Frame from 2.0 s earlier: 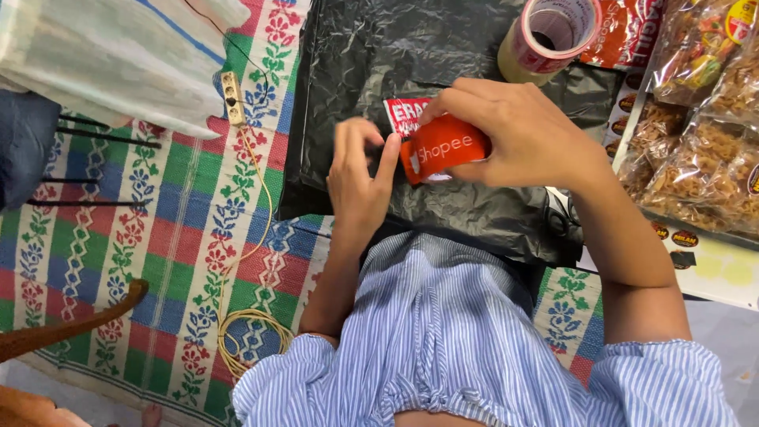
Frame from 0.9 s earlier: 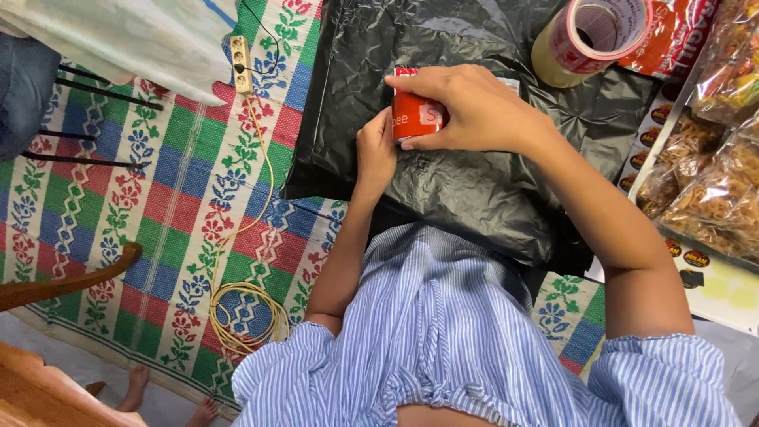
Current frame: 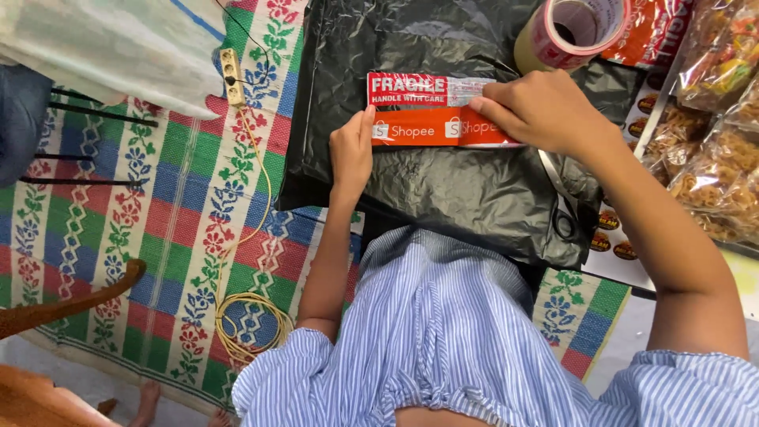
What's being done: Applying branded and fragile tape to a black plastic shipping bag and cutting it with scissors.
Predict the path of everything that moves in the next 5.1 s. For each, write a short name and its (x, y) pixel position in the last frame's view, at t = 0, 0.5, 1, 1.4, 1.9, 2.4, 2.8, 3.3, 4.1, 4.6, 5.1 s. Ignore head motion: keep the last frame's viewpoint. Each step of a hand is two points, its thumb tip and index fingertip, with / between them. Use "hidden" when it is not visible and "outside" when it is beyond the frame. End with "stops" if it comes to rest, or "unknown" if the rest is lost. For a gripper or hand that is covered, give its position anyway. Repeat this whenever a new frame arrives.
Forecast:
orange Shopee tape roll: (498, 126) (537, 122) (554, 120) (554, 120) (551, 121) (547, 120) stops
left hand: (373, 114)/(369, 139) (369, 114)/(366, 140) (373, 116)/(369, 137) (373, 115)/(367, 138) (374, 113)/(365, 138) (373, 114)/(365, 139) (374, 114)/(365, 139) (368, 114)/(369, 135) (372, 117)/(361, 116) (415, 156)/(380, 121) (429, 162)/(392, 123)
right hand: (477, 105)/(503, 111) (520, 94)/(537, 120) (524, 102)/(559, 105) (524, 112)/(548, 94) (522, 115)/(551, 95) (522, 114)/(554, 94) (523, 114)/(556, 94) (520, 113)/(547, 94) (522, 111)/(544, 95) stops

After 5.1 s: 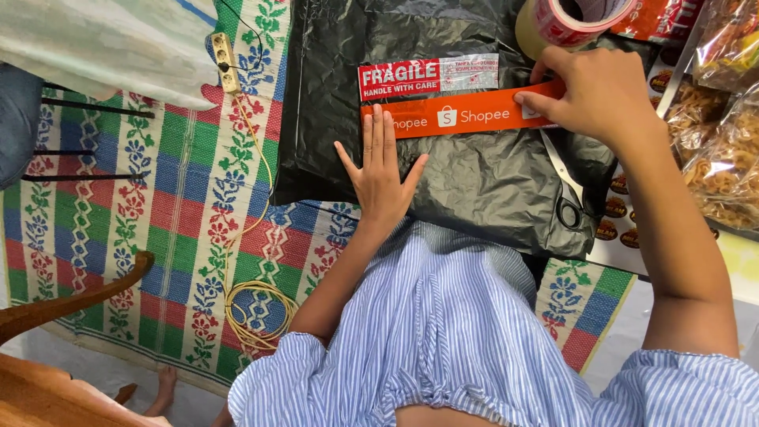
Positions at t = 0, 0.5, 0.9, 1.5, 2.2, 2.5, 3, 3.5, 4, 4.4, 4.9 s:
orange Shopee tape roll: (549, 101) (551, 101) (563, 104) (600, 100) (588, 100) (586, 99) (589, 98) (584, 98) stops
black-handled scissors: (565, 179) (565, 179) (565, 179) (565, 179) (564, 189) (558, 204) (540, 221) (518, 185) (511, 160) stops
left hand: (428, 154)/(387, 115) (427, 157)/(388, 117) (460, 144)/(461, 113) (507, 74)/(562, 95) (515, 66)/(553, 97) (526, 65)/(556, 93) stops
right hand: (525, 96)/(545, 80) (522, 94)/(550, 77) (541, 90)/(561, 81) (586, 125)/(605, 92) (563, 216)/(582, 194) (561, 235)/(572, 218) (538, 251)/(539, 220) (513, 198)/(509, 190) (504, 170)/(501, 168) stops

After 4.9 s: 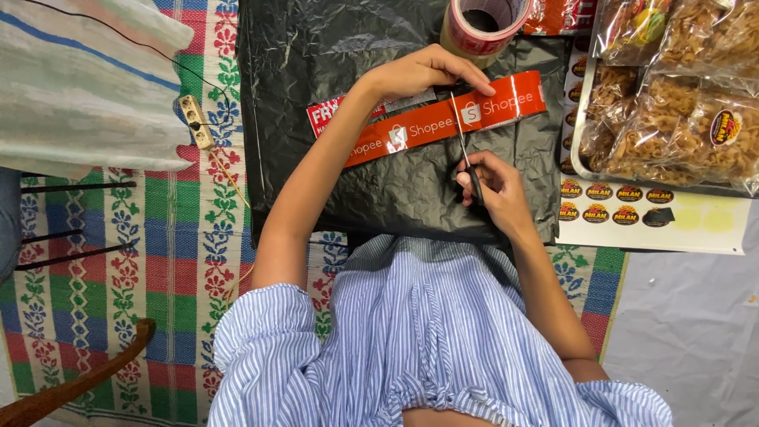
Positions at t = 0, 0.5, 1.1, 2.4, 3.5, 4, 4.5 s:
orange Shopee tape roll: (515, 97) (514, 97) (514, 98) (518, 98) (547, 87) (550, 62) (550, 68)
black-handled scissors: (466, 161) (466, 164) (466, 165) (475, 170) (506, 170) stops
left hand: (457, 79)/(488, 96) (455, 80)/(488, 96) (455, 80)/(486, 97) (486, 91)/(508, 91) (552, 100)/(568, 83) (545, 102)/(555, 106) (542, 104)/(562, 106)
right hand: (457, 176)/(459, 174) (457, 179)/(457, 174) (457, 179)/(456, 172) (465, 187)/(479, 182) (506, 185)/(527, 149) (510, 185)/(525, 158) (514, 183)/(528, 160)

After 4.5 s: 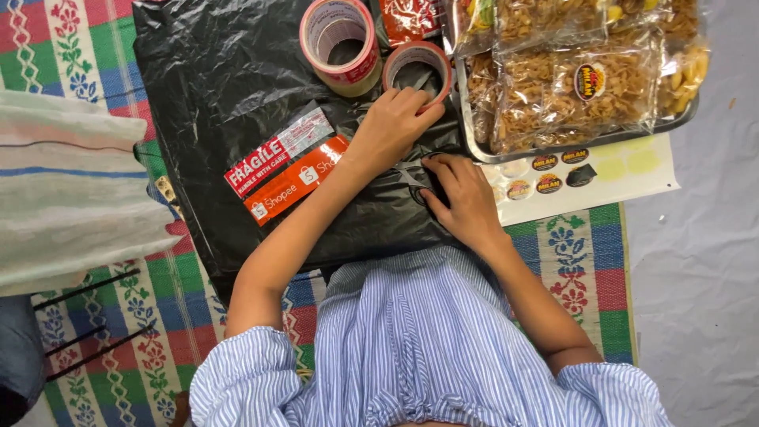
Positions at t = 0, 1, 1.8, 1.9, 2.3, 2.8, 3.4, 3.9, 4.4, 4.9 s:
black-handled scissors: (414, 176) (330, 185) stops
cut strip of orange Shopee tape: (296, 180) (289, 176) (296, 174) (297, 172) (303, 167) (305, 163) (295, 168) (302, 171) (296, 174) (279, 183)
left hand: (423, 108)/(438, 106) (281, 178)/(268, 161) (330, 178)/(289, 139) (336, 180)/(298, 139) (349, 159)/(321, 125) (349, 160)/(325, 124) (343, 161)/(306, 123) (348, 169)/(307, 127) (348, 167)/(287, 121) (325, 172)/(316, 148)
right hand: (422, 188)/(425, 164) (346, 134)/(346, 140) (343, 137)/(351, 138) (342, 138)/(349, 138) (343, 134)/(350, 140) (335, 133)/(343, 135) (325, 148)/(333, 149) (332, 147)/(343, 155) (323, 156)/(337, 156) (315, 153)/(326, 149)

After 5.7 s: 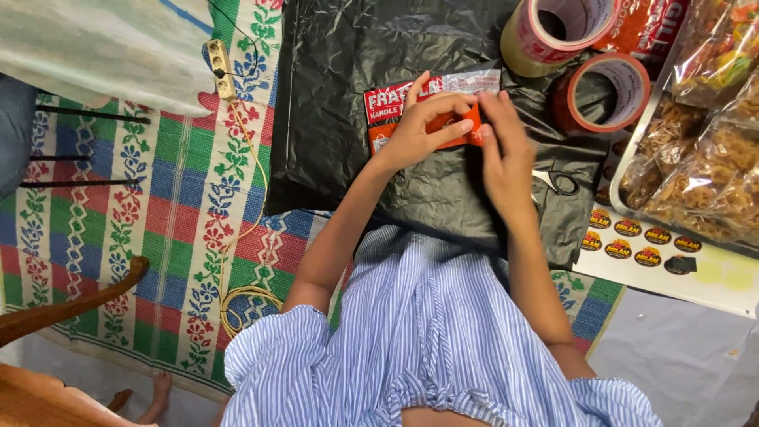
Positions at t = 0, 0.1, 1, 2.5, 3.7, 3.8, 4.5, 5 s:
cut strip of orange Shopee tape: (441, 128) (440, 130) (401, 131) (329, 125) (292, 135) (289, 133) (277, 133) (305, 125)
small black parcel with fragile label: (434, 110) (434, 110) (435, 114) (427, 113) (422, 119) (419, 118) (416, 118) (413, 122)
left hand: (472, 123)/(469, 126) (468, 124)/(470, 129) (376, 114)/(378, 121) (282, 106)/(286, 128) (227, 123)/(238, 133) (220, 130)/(230, 135) (209, 110)/(219, 139) (266, 107)/(272, 110)
right hand: (485, 126)/(481, 97) (483, 128)/(478, 99) (477, 135)/(476, 105) (437, 136)/(426, 101) (382, 150)/(365, 126) (386, 150)/(368, 129) (404, 149)/(382, 134) (391, 141)/(388, 128)

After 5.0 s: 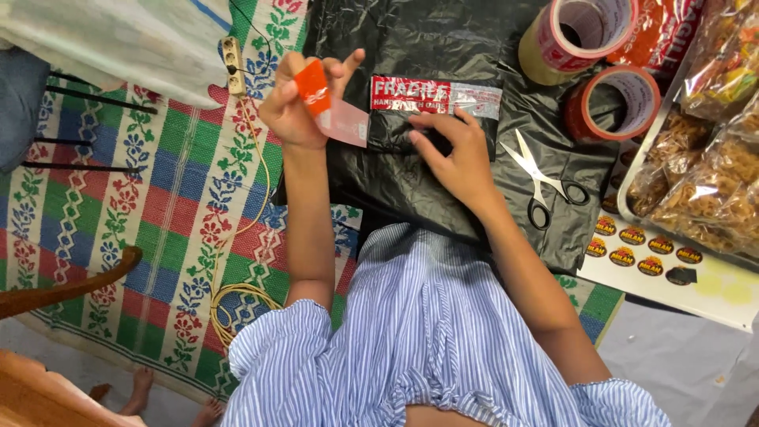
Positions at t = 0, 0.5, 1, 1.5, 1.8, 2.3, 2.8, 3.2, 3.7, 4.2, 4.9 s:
cut strip of orange Shopee tape: (332, 109) (347, 104) (355, 111) (347, 112) (349, 115) (381, 113) (401, 120) (419, 122) (431, 123) (433, 122) (439, 122)
small black parcel with fragile label: (434, 116) (381, 138) (381, 138) (381, 138) (381, 138) (381, 138) (398, 135) (409, 127) (421, 121) (427, 117) (432, 113)
left hand: (297, 88)/(302, 92) (321, 91)/(328, 100) (340, 93)/(342, 103) (342, 75)/(373, 100) (336, 64)/(375, 100) (340, 81)/(348, 70) (357, 143)/(361, 98) (362, 132)/(380, 110) (378, 163)/(373, 109) (382, 162)/(376, 117) (367, 148)/(366, 137)
right hand: (411, 134)/(409, 122) (378, 94)/(370, 95) (357, 92)/(375, 110) (349, 97)/(368, 107) (357, 86)/(372, 102) (401, 80)/(418, 102) (437, 86)/(453, 110) (469, 88)/(482, 117) (483, 94)/(496, 122) (490, 98)/(502, 126) (492, 103)/(504, 129)

